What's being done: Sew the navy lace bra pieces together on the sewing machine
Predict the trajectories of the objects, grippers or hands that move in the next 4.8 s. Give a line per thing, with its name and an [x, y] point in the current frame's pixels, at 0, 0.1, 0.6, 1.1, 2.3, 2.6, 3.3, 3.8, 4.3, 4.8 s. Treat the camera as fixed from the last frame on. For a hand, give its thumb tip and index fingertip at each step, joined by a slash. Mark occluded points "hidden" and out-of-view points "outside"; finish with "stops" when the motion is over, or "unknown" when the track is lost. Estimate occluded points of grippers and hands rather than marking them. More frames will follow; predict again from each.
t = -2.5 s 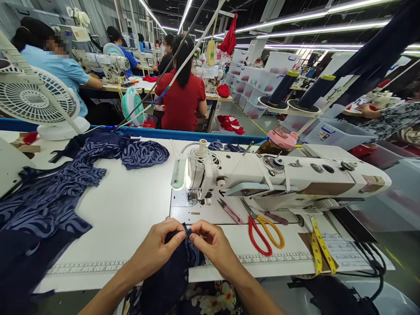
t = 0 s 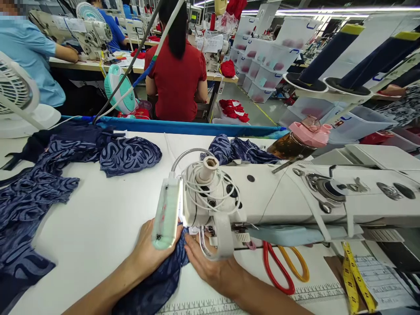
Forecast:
navy patterned lace bra cups: [159, 280] [159, 260] [157, 254] [156, 265] [157, 262] [158, 257] [157, 257] [157, 264] [157, 261] [157, 254]
left hand: [179, 231]/[176, 237] [178, 231]/[176, 237] [177, 227]/[173, 235] [178, 219]/[172, 221] [179, 216]/[174, 211] [180, 216]/[175, 210] [178, 215]/[175, 215] [179, 217]/[177, 218] [179, 218]/[175, 215] [179, 213]/[175, 208]
right hand: [194, 248]/[179, 237] [194, 248]/[180, 238] [192, 246]/[182, 236] [192, 241]/[187, 235] [192, 238]/[188, 225] [207, 230]/[205, 230] [218, 227]/[207, 222] [197, 239]/[187, 230] [198, 237]/[187, 225] [198, 238]/[187, 223]

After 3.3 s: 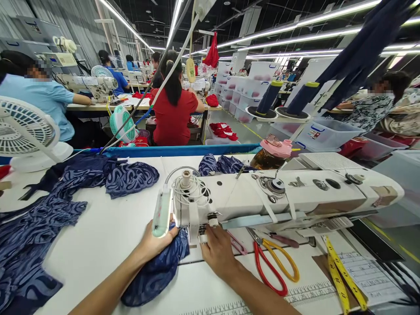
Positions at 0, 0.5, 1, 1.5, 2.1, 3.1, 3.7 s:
navy patterned lace bra cups: [157, 270] [157, 272] [158, 271] [157, 266] outside outside outside
left hand: [175, 228]/[172, 228] [176, 229]/[174, 231] [177, 230]/[173, 229] [176, 225]/[173, 222] [155, 262]/[151, 269] outside [171, 311]/[169, 310]
right hand: [209, 232]/[199, 229] [192, 245]/[183, 238] [193, 245]/[183, 235] [193, 247]/[183, 233] [186, 265]/[179, 268] [203, 307]/[210, 308] [181, 309]/outside

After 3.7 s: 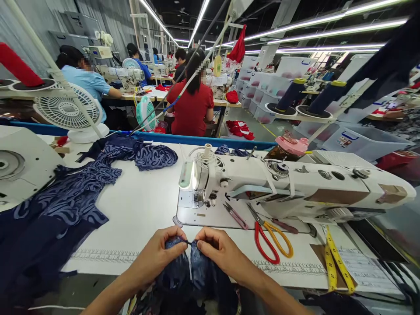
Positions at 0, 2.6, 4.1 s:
navy patterned lace bra cups: [190, 273] [156, 188] [156, 188]
navy lace bra band: hidden [173, 255] [198, 226]
left hand: [188, 240]/[186, 242] [118, 244]/[117, 214] [198, 247]/[202, 228]
right hand: [195, 240]/[196, 247] [213, 276]/[208, 277] [206, 225]/[200, 219]

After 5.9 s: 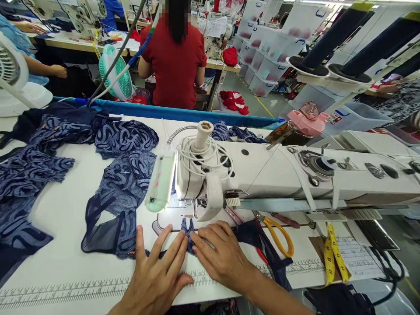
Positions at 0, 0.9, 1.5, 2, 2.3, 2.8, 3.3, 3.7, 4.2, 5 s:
navy lace bra band: [188, 236] [187, 236] [176, 232] [189, 236] [191, 244] [197, 236] [204, 231] [201, 226] [197, 212] [204, 222]
left hand: [194, 269]/[191, 241] [179, 263]/[184, 243] [154, 241]/[156, 224] [174, 232]/[178, 214] [174, 237]/[178, 220] [181, 227]/[186, 208] [169, 240]/[176, 223] [170, 243]/[176, 226] [170, 243]/[175, 225] [151, 248]/[152, 231]
right hand: [198, 245]/[191, 235] [196, 248]/[186, 237] [191, 238]/[188, 234] [197, 226]/[192, 224] [190, 207]/[176, 206] [210, 222]/[203, 225] [235, 221]/[227, 212] [226, 222]/[217, 213] [184, 236]/[179, 228] [197, 238]/[184, 229]

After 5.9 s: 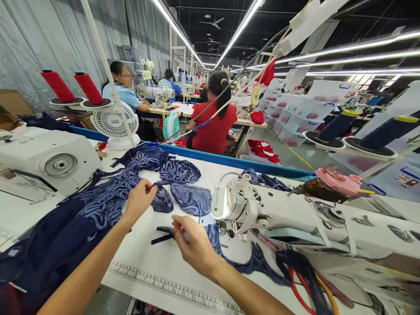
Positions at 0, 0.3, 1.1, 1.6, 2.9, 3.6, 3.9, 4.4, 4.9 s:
navy patterned lace bra cups: [177, 199] [168, 221] [164, 255] [175, 264] [169, 269] [169, 262] [167, 255] [167, 249] [169, 248]
navy lace bra band: [240, 265] [240, 265] [240, 265] [240, 265] [243, 262] [247, 263] [245, 263] [249, 264] [251, 263]
left hand: [158, 189]/[155, 193] [165, 204]/[168, 192] [176, 245]/[192, 224] [208, 226]/[205, 231] [209, 232]/[209, 235] [211, 245]/[216, 235] [212, 252]/[218, 239] [214, 245]/[221, 236] [213, 244]/[221, 233]
right hand: [174, 234]/[170, 218] [173, 221]/[171, 201] [195, 250]/[202, 265] [208, 268]/[207, 283] [227, 257]/[218, 257] [227, 251]/[214, 233] [228, 248]/[217, 230] [234, 247]/[226, 242] [239, 243]/[232, 240]

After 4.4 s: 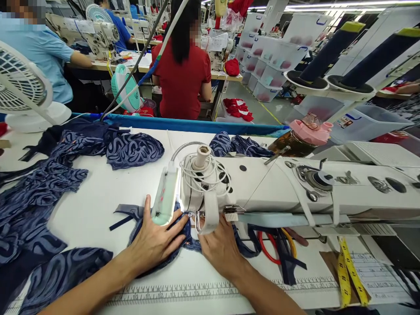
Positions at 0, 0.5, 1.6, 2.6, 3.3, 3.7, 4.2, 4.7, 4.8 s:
navy patterned lace bra cups: [118, 258] [119, 258] [113, 268] [123, 255] [124, 248] [125, 244] [121, 245] [120, 242] [121, 241]
navy lace bra band: [222, 236] [223, 236] [215, 249] [218, 234] [214, 232] [216, 229] [208, 231] [202, 265] [202, 264]
left hand: [181, 233]/[190, 220] [180, 231]/[190, 216] [176, 258]/[183, 244] [178, 241]/[188, 232] [174, 229]/[186, 223] [178, 224]/[187, 218] [172, 220]/[186, 216] [165, 223]/[184, 217] [166, 222]/[184, 217]
right hand: [205, 226]/[196, 223] [208, 224]/[201, 223] [204, 231]/[199, 231] [192, 255]/[190, 248] [189, 257]/[186, 238] [191, 250]/[188, 231] [210, 240]/[208, 225] outside/[188, 298] [213, 258]/[191, 249]

